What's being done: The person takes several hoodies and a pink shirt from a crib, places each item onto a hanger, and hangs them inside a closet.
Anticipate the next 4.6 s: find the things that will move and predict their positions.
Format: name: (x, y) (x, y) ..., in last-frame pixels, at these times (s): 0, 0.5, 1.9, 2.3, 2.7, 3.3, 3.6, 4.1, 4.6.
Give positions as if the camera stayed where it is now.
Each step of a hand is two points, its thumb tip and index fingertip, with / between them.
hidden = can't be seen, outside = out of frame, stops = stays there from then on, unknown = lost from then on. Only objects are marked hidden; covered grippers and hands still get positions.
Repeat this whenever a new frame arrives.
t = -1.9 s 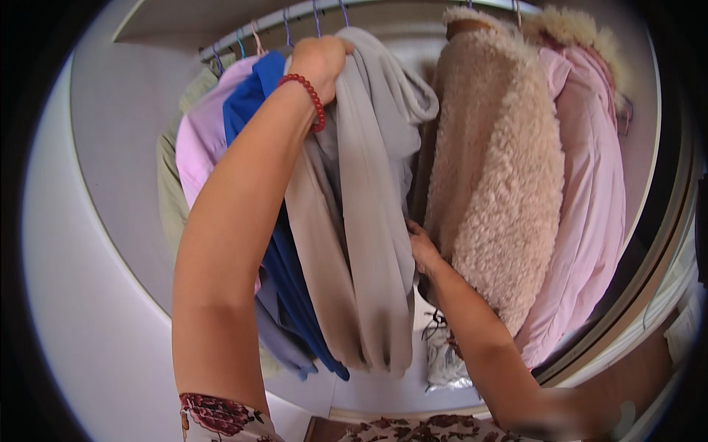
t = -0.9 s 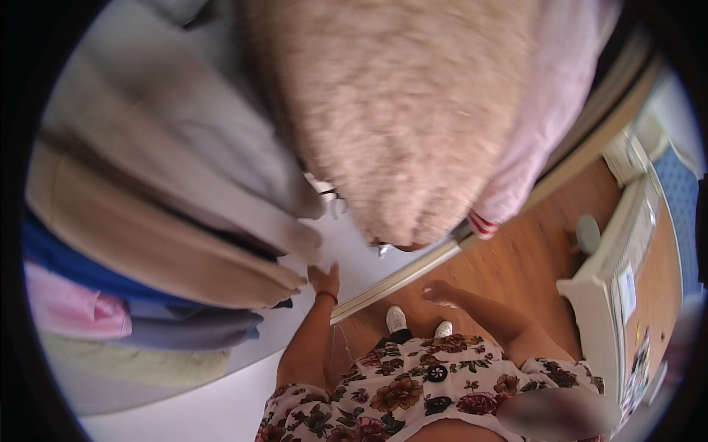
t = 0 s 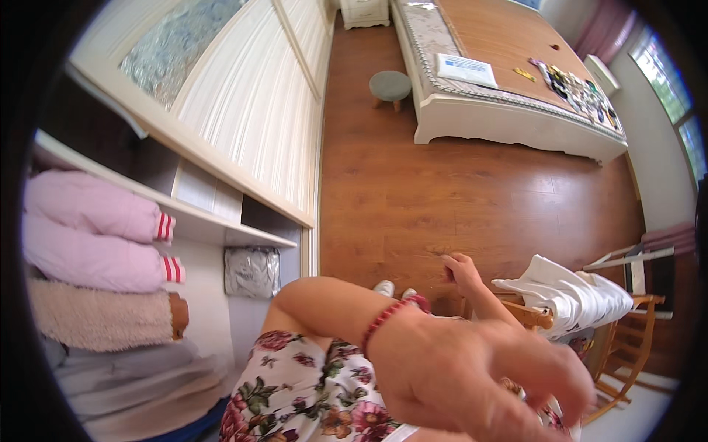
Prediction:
white hoodie with maroon lettering: (570, 294) (570, 294) (540, 289) (541, 294) (553, 320) (616, 316) (618, 291) (570, 274) (512, 260)
dark blue wire hanger: hidden hidden hidden hidden (545, 381) (636, 304) (631, 290) (628, 265) (590, 246)
left hand: (516, 429)/(544, 440) (582, 406)/outside (511, 347)/(514, 345) (509, 349)/(512, 347) (526, 353)/(531, 354) (623, 303)/(645, 278) (625, 300)/(646, 272) (601, 220)/(611, 206) (541, 172)/(534, 162)
right hand: (444, 257)/(447, 267) (474, 302)/(469, 310) (527, 328)/(524, 323) (528, 334)/(524, 329) (552, 370)/(551, 367) (628, 313)/(626, 314) (628, 295)/(628, 293) (623, 267)/(620, 269) (588, 252)/(585, 255)

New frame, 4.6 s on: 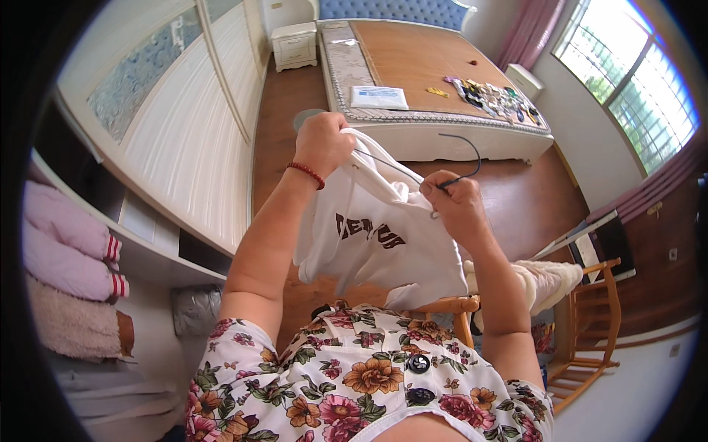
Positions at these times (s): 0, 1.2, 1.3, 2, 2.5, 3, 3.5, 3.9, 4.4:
white hoodie with maroon lettering: (376, 227) (345, 260) (330, 252) (343, 237) (398, 215) (408, 214) (508, 263) (486, 257) (327, 207)
dark blue wire hanger: (426, 182) (389, 257) (376, 259) (379, 207) (564, 260) (496, 329) hidden hidden hidden
left hand: (352, 138)/(352, 134) (292, 231)/(298, 229) (284, 217)/(286, 216) (292, 202)/(300, 193) (355, 143)/(368, 140) (363, 121)/(380, 126) (505, 190)/(514, 192) (496, 210)/(499, 195) (237, 202)/(222, 182)
right hand: (426, 188)/(426, 193) (395, 263)/(396, 268) (387, 269)/(387, 273) (402, 232)/(394, 229) (584, 259)/(586, 251) (518, 340)/(517, 340) (506, 335)/(501, 336) (498, 299)/(502, 273) (390, 201)/(387, 182)

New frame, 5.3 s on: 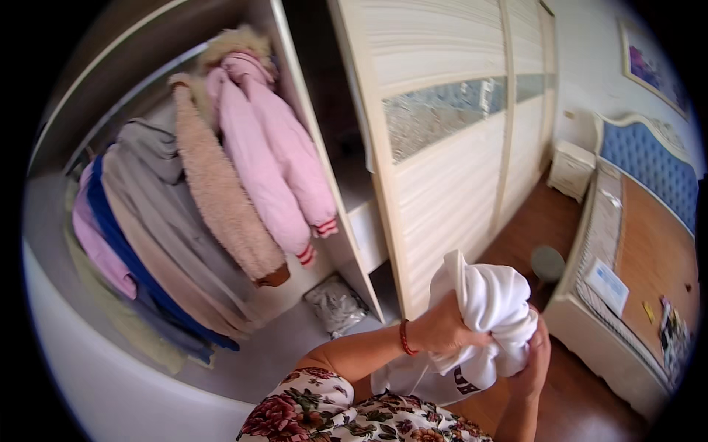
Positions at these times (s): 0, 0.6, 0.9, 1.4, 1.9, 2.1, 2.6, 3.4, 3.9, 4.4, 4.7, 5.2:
white hoodie with maroon lettering: (478, 326) (306, 189) (288, 164) (266, 151) (260, 163) (257, 162) (256, 158) (259, 161) (266, 156) (293, 164) (309, 178) (399, 225)
pink wire hanger: hidden hidden hidden hidden (255, 61) (255, 61) (252, 57) (246, 42) (265, 47) (362, 103) (416, 184) (501, 273)
pink jacket with fur hood: (265, 155) (265, 155) (265, 155) (223, 113) (207, 123) (210, 123) (209, 120) (212, 119) (248, 158) stops
left hand: (479, 343)/(488, 291) (312, 153)/(311, 124) (286, 102)/(287, 97) (244, 86)/(253, 54) (227, 83)/(233, 71) (225, 85)/(229, 75) (224, 85)/(227, 76) (233, 82)/(235, 72) (238, 84)/(243, 61) (286, 113)/(301, 77) (302, 131)/(334, 96) (399, 174)/(406, 166)
right hand: (534, 329)/(524, 304) (310, 68)/(303, 69) (282, 53)/(279, 51) (270, 67)/(262, 66) (265, 60)/(266, 65) (267, 52)/(269, 60) (269, 74)/(270, 66) (258, 46)/(259, 46) (308, 50)/(309, 52) (353, 145)/(354, 130) (437, 196)/(434, 186) (549, 283)/(538, 266)

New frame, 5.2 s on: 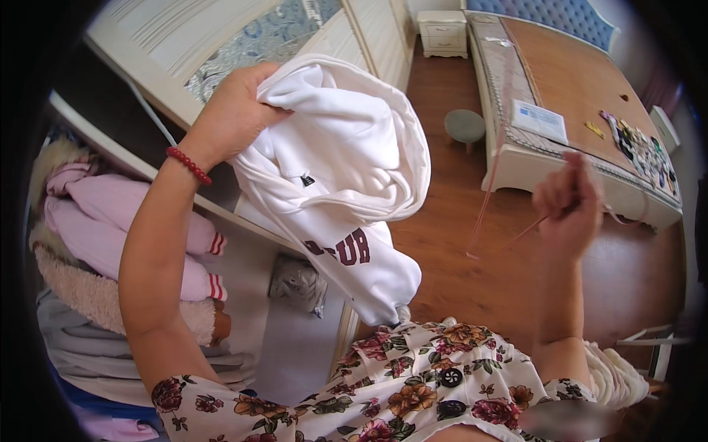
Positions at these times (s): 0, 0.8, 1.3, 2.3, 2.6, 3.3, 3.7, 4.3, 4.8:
white hoodie with maroon lettering: (337, 177) (480, 140) (451, 175) (474, 225) (470, 258) (482, 261) (486, 286) (462, 290) (419, 288)
pink wire hanger: (525, 177) (516, 160) (521, 163) (521, 208) (527, 220) (573, 271) (559, 309) (545, 318) (504, 299)
left hand: (294, 104)/(297, 87) (445, 27)/outside (449, 20)/outside (471, 137)/(475, 115) (505, 200)/(512, 165) (421, 186)/(430, 192) (416, 270)/(425, 266) (383, 259)/(393, 254) (346, 247)/(356, 246)
right hand: (584, 169)/(562, 150) (535, 216)/(531, 185) (572, 224)/(555, 181) (545, 213)/(524, 206) (547, 228)/(526, 216) (581, 276)/(569, 259) (568, 314)/(555, 302) (558, 324)/(542, 315) (516, 297)/(500, 291)

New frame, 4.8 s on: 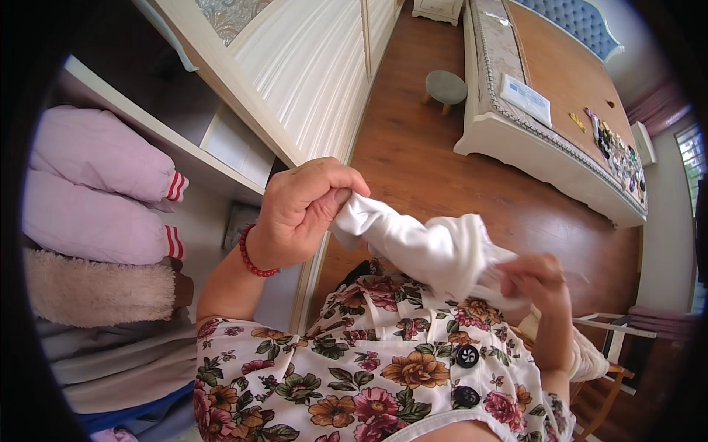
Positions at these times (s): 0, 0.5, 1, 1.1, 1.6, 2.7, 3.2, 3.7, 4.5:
white hoodie with maroon lettering: (426, 249) (434, 208) (501, 222) (497, 227) (456, 226) (462, 237) (458, 219) (462, 204) (431, 217)
pink wire hanger: (511, 273) (513, 233) (454, 212) (451, 217) (419, 164) (396, 186) (408, 176) (406, 187) (430, 188)
left hand: (348, 188)/(361, 188) (329, 172)/(342, 161) (435, 224)/(451, 214) (437, 222)/(441, 217) (402, 177)/(393, 179) (410, 194)/(381, 210) (418, 173)/(397, 186) (414, 177)/(399, 182) (394, 186)/(398, 167)
right hand: (519, 272)/(504, 264) (517, 233)/(508, 225) (457, 217)/(458, 208) (474, 224)/(472, 212) (508, 233)/(520, 215) (518, 251)/(514, 248) (515, 270)/(519, 267) (508, 257)/(499, 249) (473, 241)/(471, 218)

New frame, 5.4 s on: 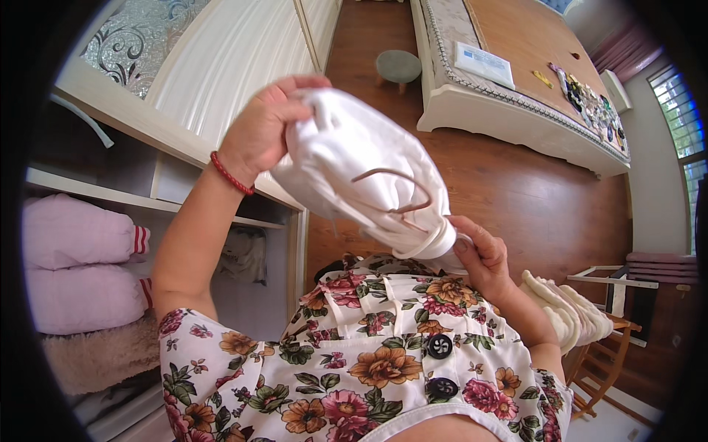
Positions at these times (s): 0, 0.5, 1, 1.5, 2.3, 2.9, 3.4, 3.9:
white hoodie with maroon lettering: (371, 177) (363, 228) (373, 225) (371, 217) (411, 209) (416, 208) (403, 175) (413, 158)
pink wire hanger: (396, 210) (362, 272) (352, 293) (360, 256) (399, 210) (400, 156) (360, 67) (372, 5)
left hand: (320, 116)/(337, 92) (355, 185)/(363, 158) (372, 192)/(388, 174) (364, 152)/(373, 150) (406, 236)/(410, 207) (424, 156)/(405, 169) (396, 47)/(372, 86) outside/(401, 10)
right hand: (458, 243)/(451, 218) (451, 260)/(438, 238) (451, 272)/(439, 253) (453, 258)/(444, 242) (467, 239)/(462, 222) (462, 212)/(464, 185) (498, 171)/(500, 161) (475, 161)/(490, 154)

